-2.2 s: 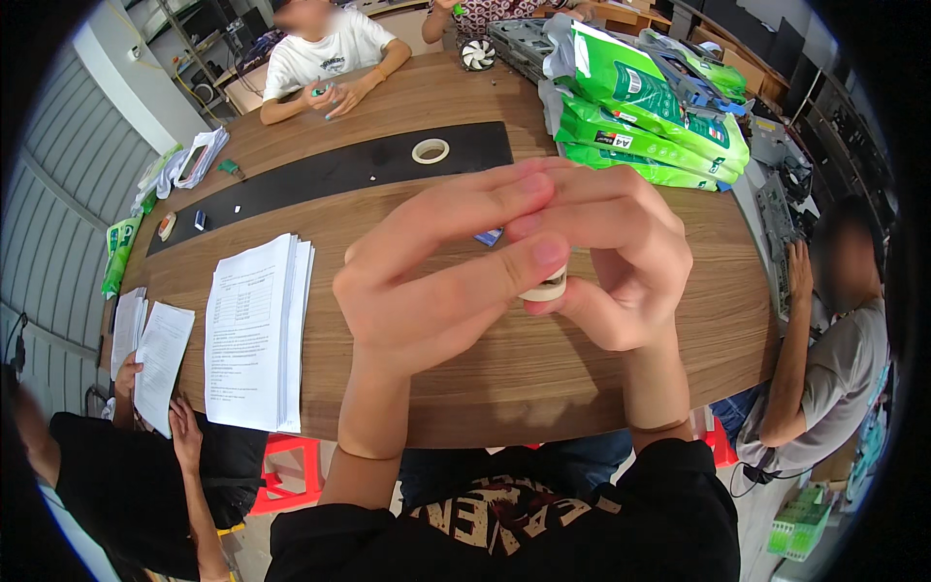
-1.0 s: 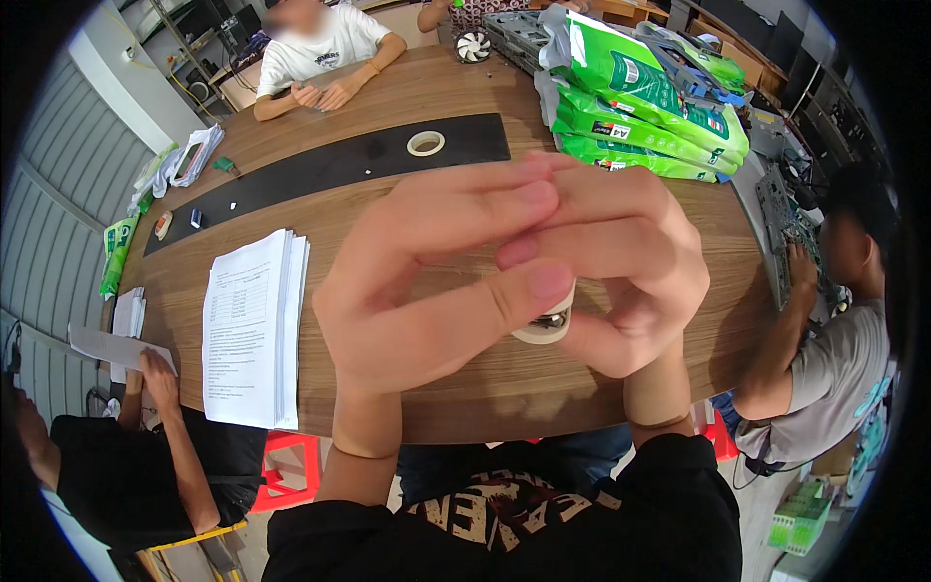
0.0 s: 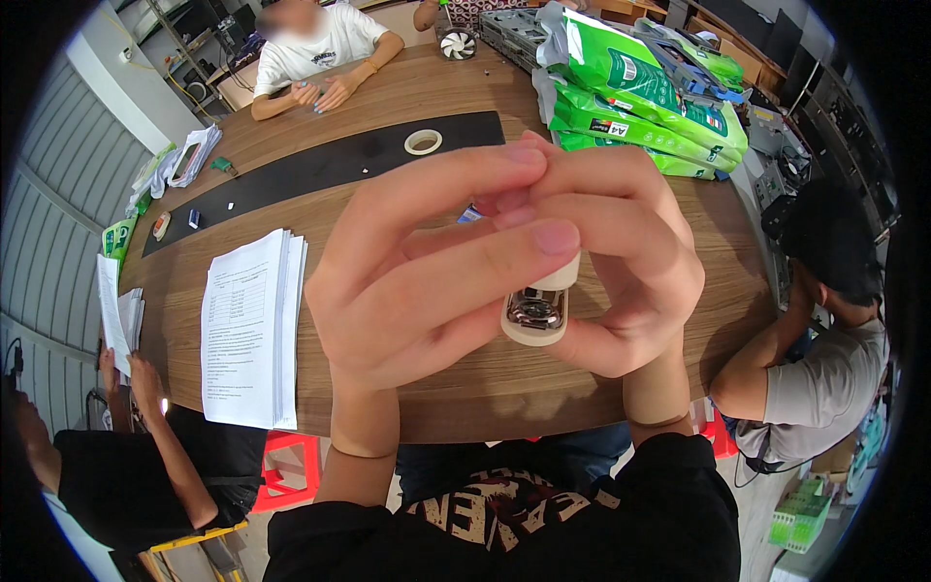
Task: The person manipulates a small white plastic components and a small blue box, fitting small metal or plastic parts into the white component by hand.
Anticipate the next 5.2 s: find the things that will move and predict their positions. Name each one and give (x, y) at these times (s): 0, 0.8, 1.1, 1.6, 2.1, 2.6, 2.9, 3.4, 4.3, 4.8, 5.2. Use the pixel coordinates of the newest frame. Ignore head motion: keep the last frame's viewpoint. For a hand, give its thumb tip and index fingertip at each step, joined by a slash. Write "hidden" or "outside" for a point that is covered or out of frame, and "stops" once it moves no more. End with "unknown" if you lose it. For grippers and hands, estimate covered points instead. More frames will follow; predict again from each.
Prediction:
small white stapler: (537, 303) (668, 146) (575, 169) (539, 194) (548, 176) (544, 208) stops
left hand: (558, 306)/(545, 221) (453, 248)/(455, 158) (460, 222)/(460, 154) (470, 217)/(467, 163) (459, 218)/(462, 172) (456, 240)/(462, 227) (455, 268)/(457, 256) (463, 264)/(459, 261) (460, 242)/(465, 234) (453, 243)/(458, 233) (459, 255)/(473, 239)
right hand: (517, 311)/(524, 217) (646, 83)/(598, 82) (557, 110)/(556, 101) (524, 175)/(531, 151) (543, 171)/(548, 143) (524, 171)/(526, 162) (519, 233)/(513, 226) (501, 234)/(505, 231) (503, 241)/(502, 237) (487, 257)/(496, 245) (490, 268)/(494, 255)

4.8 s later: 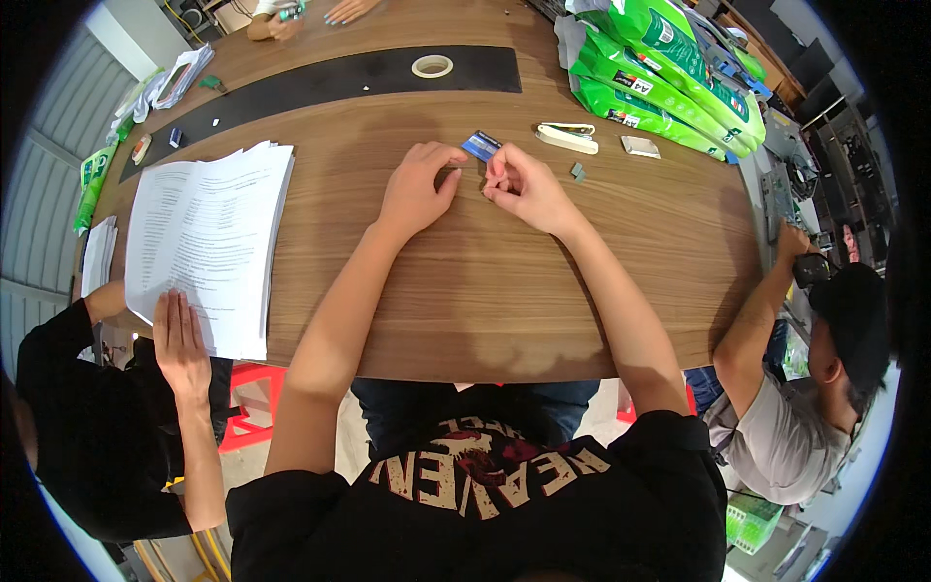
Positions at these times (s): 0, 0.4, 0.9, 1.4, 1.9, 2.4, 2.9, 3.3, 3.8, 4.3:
left hand: (455, 168)/(462, 158) (459, 182)/(477, 166) (478, 187)/(477, 153) (481, 185)/(476, 152) (476, 185)/(472, 150) (481, 190)/(483, 154) (481, 185)/(480, 154) (480, 178)/(478, 150) (472, 176)/(468, 145) (474, 176)/(483, 151)
right hand: (489, 187)/(501, 175) (491, 199)/(497, 186) (496, 190)/(499, 175) (493, 180)/(500, 164) (493, 179)/(495, 159) (495, 190)/(491, 167) (490, 190)/(489, 169) (491, 185)/(488, 169) (494, 173)/(491, 156) (491, 178)/(490, 152)

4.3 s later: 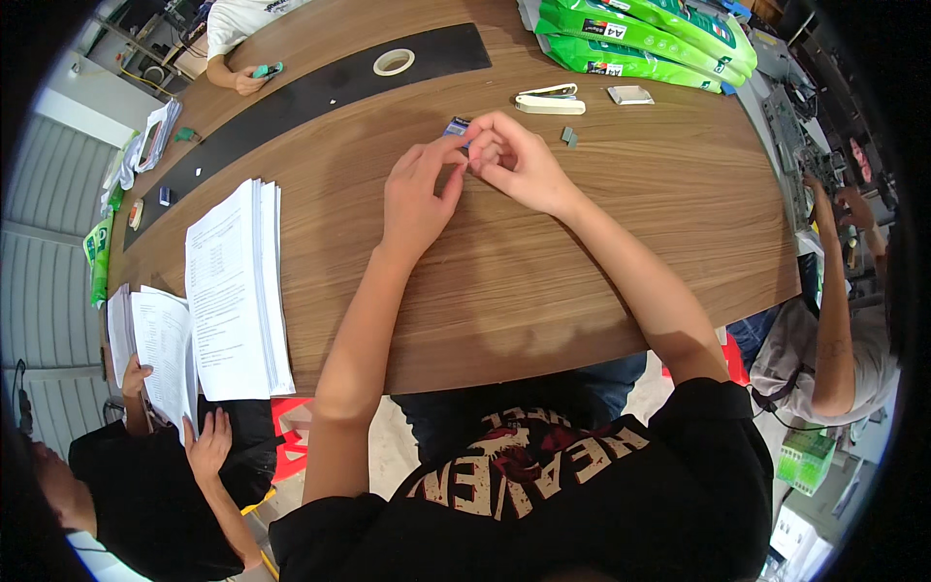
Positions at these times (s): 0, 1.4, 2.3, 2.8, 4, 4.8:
left hand: (459, 167)/(460, 141) (457, 161)/(430, 140) (457, 160)/(441, 141) (467, 160)/(457, 144) (458, 160)/(453, 157) (449, 164)/(446, 164)
right hand: (478, 165)/(469, 138) (468, 170)/(466, 145) (474, 159)/(479, 154) (480, 161)/(482, 156) (464, 158)/(466, 154) (454, 160)/(458, 154)

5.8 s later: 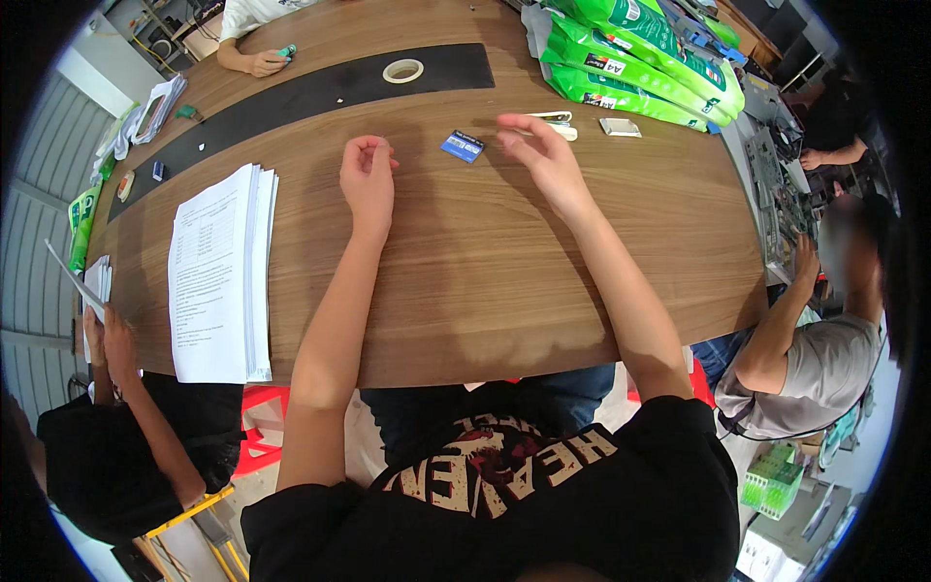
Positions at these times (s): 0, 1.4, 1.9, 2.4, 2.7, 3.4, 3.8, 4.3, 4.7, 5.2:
small blue staple box: (463, 145) (463, 145) (463, 145) (463, 145) (463, 145) (463, 145) (463, 145) (475, 162) (470, 160) (460, 171)
left hand: (382, 141)/(383, 140) (456, 183)/(452, 180) (452, 177)/(448, 175) (456, 184)/(452, 182) (455, 179)/(449, 179) (462, 185)/(467, 174) (445, 172)/(448, 153) (458, 188)/(462, 162) (451, 173)/(450, 145) (450, 172)/(447, 164)
right hand: (503, 140)/(497, 123) (471, 181)/(474, 178) (465, 181)/(470, 179) (468, 179)/(470, 174) (467, 183)/(470, 177) (486, 167)/(490, 164) (514, 150)/(524, 160) (480, 176)/(487, 153) (482, 170)/(478, 155) (483, 163)/(475, 150)

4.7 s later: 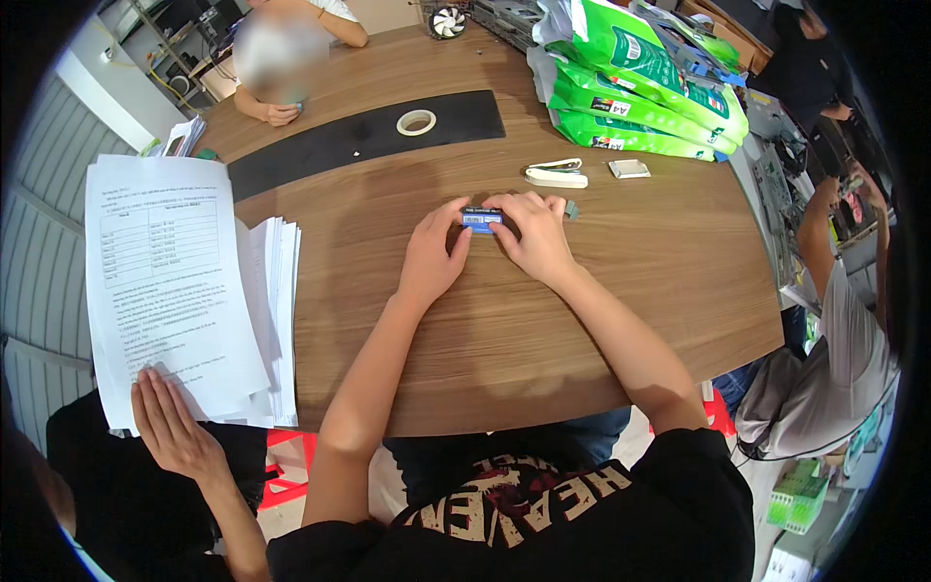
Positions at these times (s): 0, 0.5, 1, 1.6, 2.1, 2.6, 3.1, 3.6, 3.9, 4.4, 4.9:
small blue staple box: (482, 220) (476, 229) (491, 216) (487, 224) (468, 228) (494, 220) (497, 202) (496, 195) (504, 195) (504, 192) (494, 205)
left hand: (464, 230)/(462, 203) (463, 230)/(460, 222) (478, 226)/(472, 219) (478, 226)/(469, 223) (453, 221)/(455, 219) (476, 199)/(476, 185) (478, 205)/(470, 189) (478, 204)/(472, 201) (475, 205)/(481, 202) (484, 209)/(495, 212) (476, 204)/(490, 209)
right hand: (494, 226)/(490, 212) (494, 219)/(487, 206) (509, 207)/(502, 200) (495, 215)/(491, 210) (488, 212)/(482, 209) (494, 223)/(498, 215) (501, 212)/(504, 201) (510, 199)/(515, 181) (514, 197)/(514, 184) (516, 195)/(520, 169) (510, 198)/(508, 179)

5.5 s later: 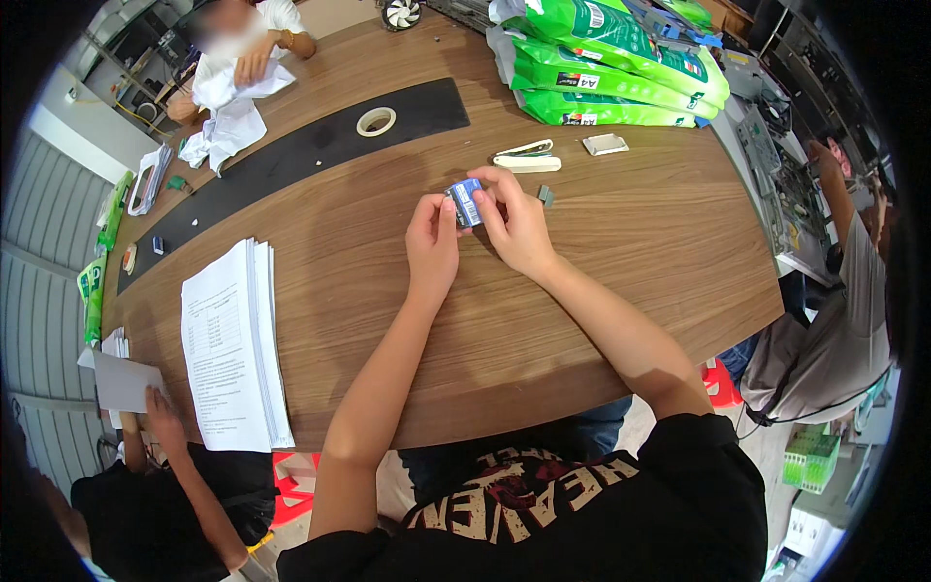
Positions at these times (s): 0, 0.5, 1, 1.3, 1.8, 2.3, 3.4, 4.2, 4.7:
small blue staple box: (465, 204) (462, 207) (462, 194) hidden hidden hidden (467, 209) (487, 192) (481, 195)
left hand: (448, 199)/(459, 209) (445, 202)/(460, 207) (450, 198)/(464, 195) (403, 199)/(404, 191) (451, 192)/(451, 185) (479, 186)/(479, 175) (447, 207)/(455, 203) (461, 207)/(461, 190) (459, 208)/(456, 195)
right hand: (479, 195)/(476, 176) (476, 201)/(473, 180) (474, 198)/(476, 180) (436, 192)/(438, 177) (440, 188)/(442, 187) (445, 183)/(449, 177) (475, 201)/(471, 185) (479, 196)/(485, 184) (473, 200)/(477, 183)

